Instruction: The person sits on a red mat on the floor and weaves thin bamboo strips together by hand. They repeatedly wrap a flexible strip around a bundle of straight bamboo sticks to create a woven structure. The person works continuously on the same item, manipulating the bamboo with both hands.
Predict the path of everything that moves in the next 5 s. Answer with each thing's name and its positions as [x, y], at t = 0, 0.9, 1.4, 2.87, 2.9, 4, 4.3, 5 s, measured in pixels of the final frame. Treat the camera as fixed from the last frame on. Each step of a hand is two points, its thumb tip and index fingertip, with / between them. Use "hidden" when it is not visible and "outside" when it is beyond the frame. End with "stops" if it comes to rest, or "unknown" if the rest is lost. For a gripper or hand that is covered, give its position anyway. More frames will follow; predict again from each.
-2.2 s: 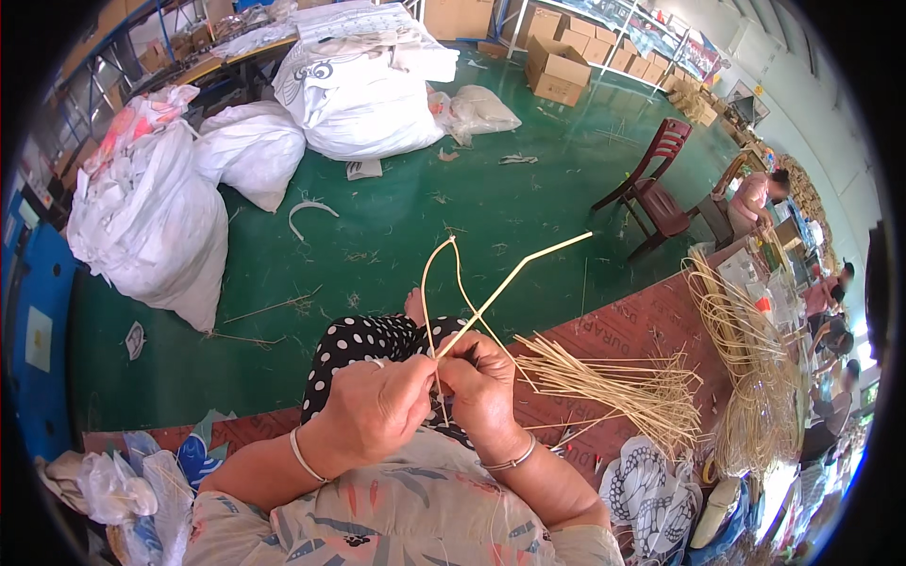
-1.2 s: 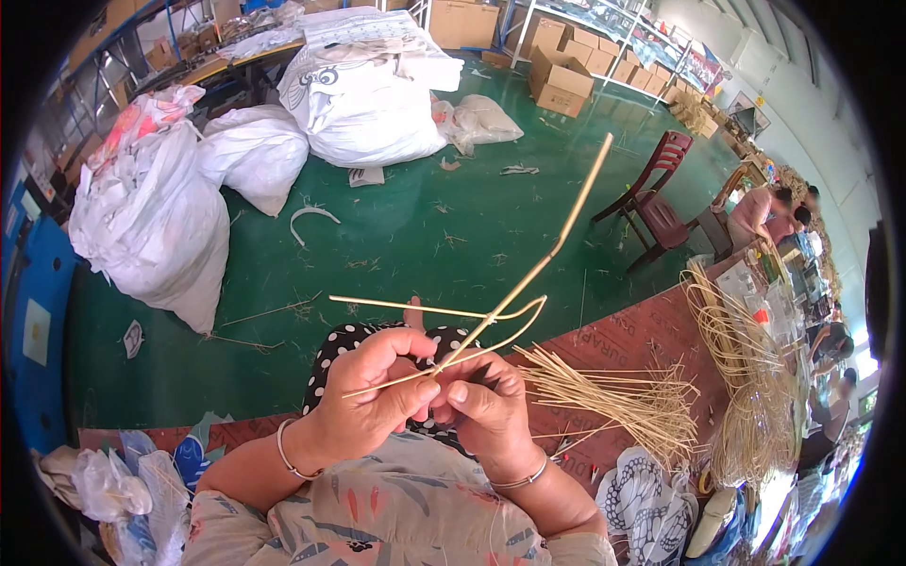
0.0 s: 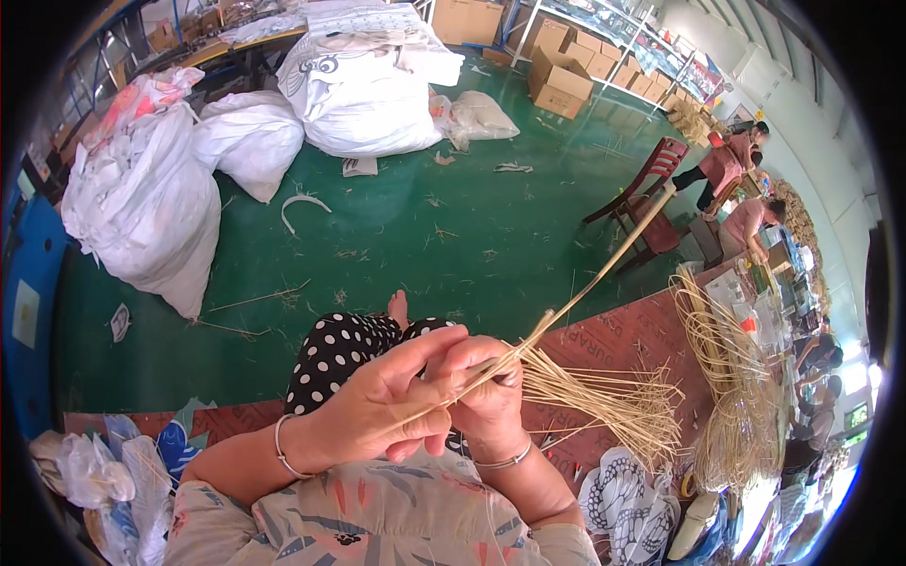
crossed bamboo stick and bent strip: [512, 355] [522, 346] [484, 471] [528, 431] [528, 436] [505, 355] [539, 488] [477, 351]
small dark thread snips: [476, 374] [490, 384] [526, 416] [500, 404] [498, 407] [498, 443] hidden hidden
thin white thread: hidden hidden hidden [464, 488] [465, 490] [491, 513] [475, 509] [461, 434]
left hand: [447, 412]/[458, 333] [449, 394]/[450, 386] [452, 490]/[458, 473] [448, 462]/[457, 456] [450, 464]/[458, 459] [439, 396]/[446, 378] [451, 498]/[465, 466] [425, 391]/[429, 377]
right hand: [449, 379]/[449, 368] [462, 408]/[454, 380] [481, 444]/[483, 437] [482, 429]/[455, 369] [483, 435]/[453, 378] [544, 418]/[471, 475] [455, 531]/[452, 489] [454, 525]/[453, 511]

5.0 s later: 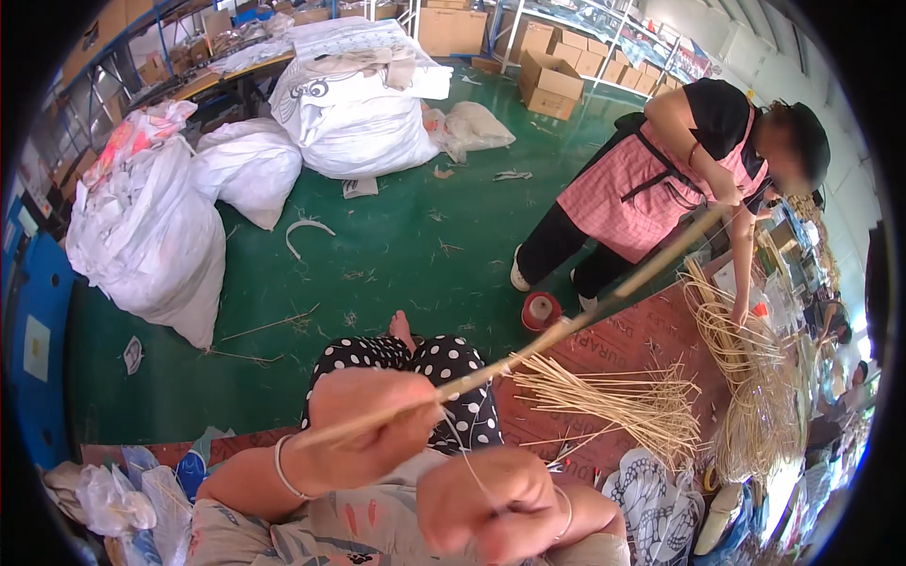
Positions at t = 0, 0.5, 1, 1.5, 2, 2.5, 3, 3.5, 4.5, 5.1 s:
crossed bamboo stick and bent strip: [481, 376] [534, 530] [472, 350] [480, 359] [492, 363] [480, 343] [205, 343] hidden hidden hidden
small dark thread snips: hidden hidden hidden [462, 418] [474, 412] [492, 370] [479, 346] hidden hidden hidden
thin white thread: [467, 460] [456, 466] [447, 471] [449, 480] [466, 494] hidden hidden hidden hidden hidden
left hand: [432, 418]/[434, 405] [442, 516]/[459, 502] [430, 395]/[429, 386] [438, 434]/[438, 398] [452, 444]/[450, 400] [444, 401]/[447, 386] [216, 387]/[220, 384] [210, 521]/[200, 514] [255, 406]/[247, 402] [275, 390]/[270, 383]
right hand: [462, 548]/[461, 534] [463, 521]/[467, 506] [441, 429]/[443, 423] [442, 439]/[424, 434] [453, 423]/[481, 393] [478, 381]/[477, 361] [463, 346]/[460, 340] [581, 379]/[578, 385] [624, 420]/[621, 428] [623, 430]/[619, 433]

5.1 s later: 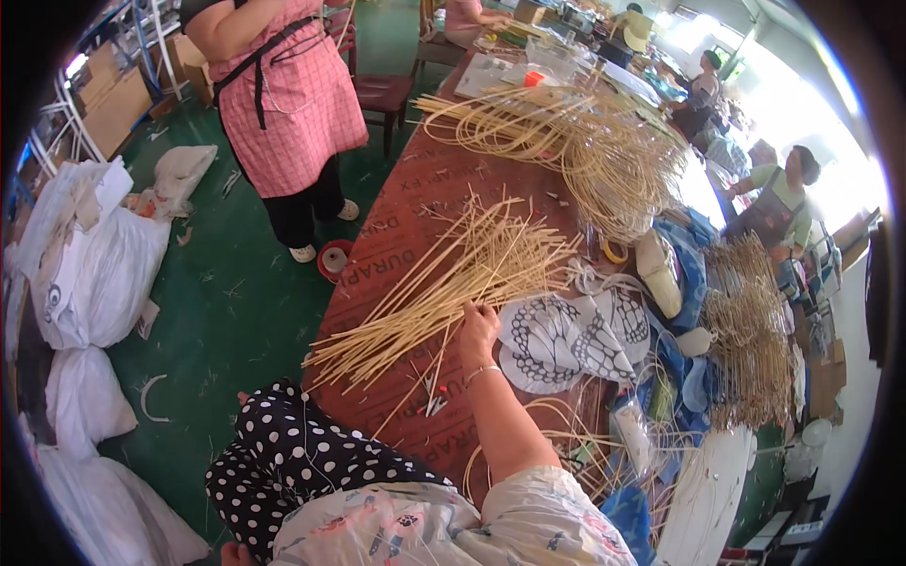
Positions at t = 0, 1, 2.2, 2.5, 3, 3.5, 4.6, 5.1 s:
crossed bamboo stick and bent strip: hidden [148, 359] outside outside outside outside outside [186, 521]
small dark thread snips: hidden hidden hidden outside outside [234, 549] hidden [218, 533]
left hand: [237, 547]/[231, 546] [154, 439]/[135, 397] outside outside outside outside outside [209, 561]/[194, 557]
right hand: [470, 305]/[469, 311] [219, 476]/[224, 477] outside outside outside outside outside [217, 549]/[202, 550]

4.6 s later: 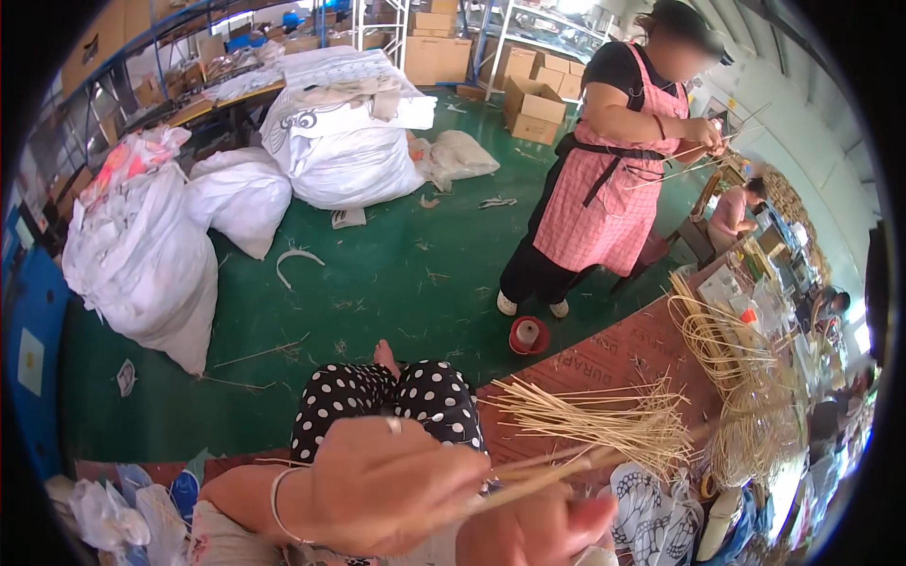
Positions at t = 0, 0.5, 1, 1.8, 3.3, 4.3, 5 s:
crossed bamboo stick and bent strip: [531, 478] [491, 397] [491, 457] [466, 365] [503, 431] [478, 441] [486, 475]
small dark thread snips: hidden [483, 424] [553, 491] hidden [548, 406] hidden [585, 432]
thin white thread: hidden [453, 492] [518, 480] [434, 487] hidden [436, 508] [434, 530]
left hand: [460, 478]/[473, 464] [440, 434]/[445, 422] [429, 459]/[444, 448] [425, 406]/[426, 396] [444, 453]/[449, 444] [434, 459]/[440, 439] [440, 496]/[445, 484]
right hand: [593, 533]/outside [438, 431]/[442, 422] [581, 522]/outside [427, 442]/[440, 427] [552, 414]/[526, 414] [499, 453]/[506, 426] [561, 474]/[554, 436]

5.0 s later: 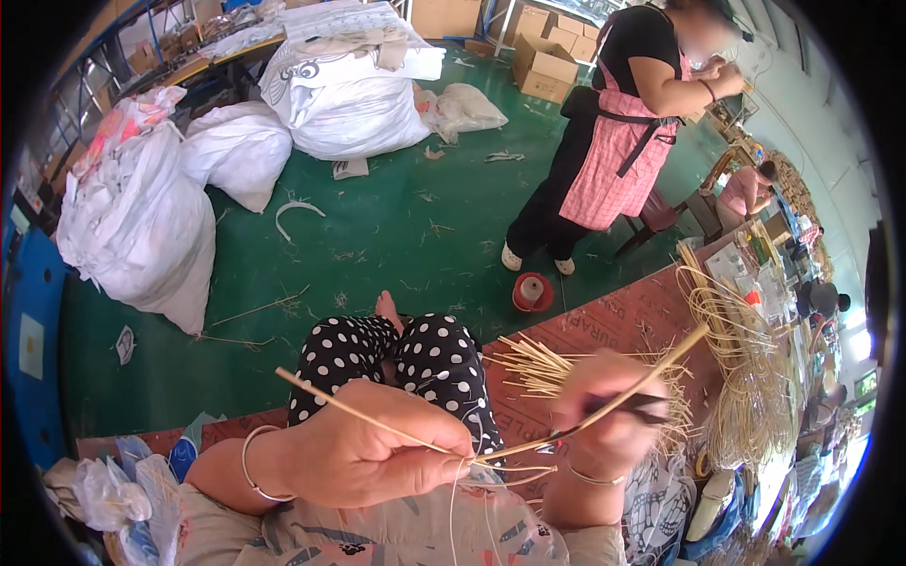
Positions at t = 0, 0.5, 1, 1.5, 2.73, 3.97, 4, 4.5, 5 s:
crossed bamboo stick and bent strip: [512, 450] [508, 441] [472, 380] [449, 332] [484, 431] [479, 388] [479, 388] [444, 347] [465, 354]
small dark thread snips: [623, 406] [490, 408] [475, 422] [456, 439] hidden [484, 401] [484, 401] hidden hidden
thin white thread: [453, 512] [467, 511] [448, 501] [427, 488] [534, 472] [443, 486] [444, 487] hidden hidden
left hand: [461, 473]/[466, 459] [458, 455]/[468, 436] [389, 405]/[389, 393] [386, 349]/[398, 341] [417, 433]/[430, 423] [452, 432]/[452, 398] [453, 433]/[453, 398] [433, 389]/[429, 365] [406, 391]/[408, 375]
right hand: [595, 452]/[590, 408] [457, 433]/[455, 435] outside [441, 459]/[438, 442] outside [497, 404]/[518, 380] [497, 403]/[513, 380] [472, 387]/[480, 336] [465, 361]/[472, 362]

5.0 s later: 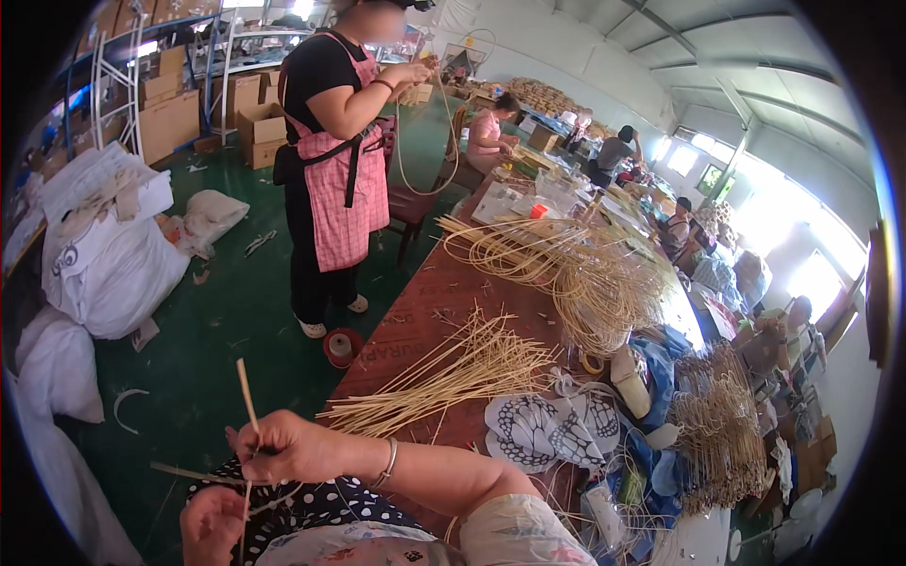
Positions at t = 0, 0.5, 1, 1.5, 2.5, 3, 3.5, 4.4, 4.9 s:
long thin bamboo stick: hidden hidden hidden hidden hidden hidden [486, 375] [488, 332] [326, 347]
left hand: [238, 519]/[237, 505] outside outside outside outside [174, 562]/[166, 558] [176, 552]/[168, 547] [197, 519]/[186, 502] [276, 433]/[258, 386]
right hand: [247, 475]/[255, 472] [253, 426]/[253, 430] [281, 447]/[286, 450] [354, 414]/[359, 417] [480, 407]/[479, 413] [473, 397]/[479, 404] [486, 369]/[486, 379] [446, 349]/[447, 360] [255, 477]/[267, 481]

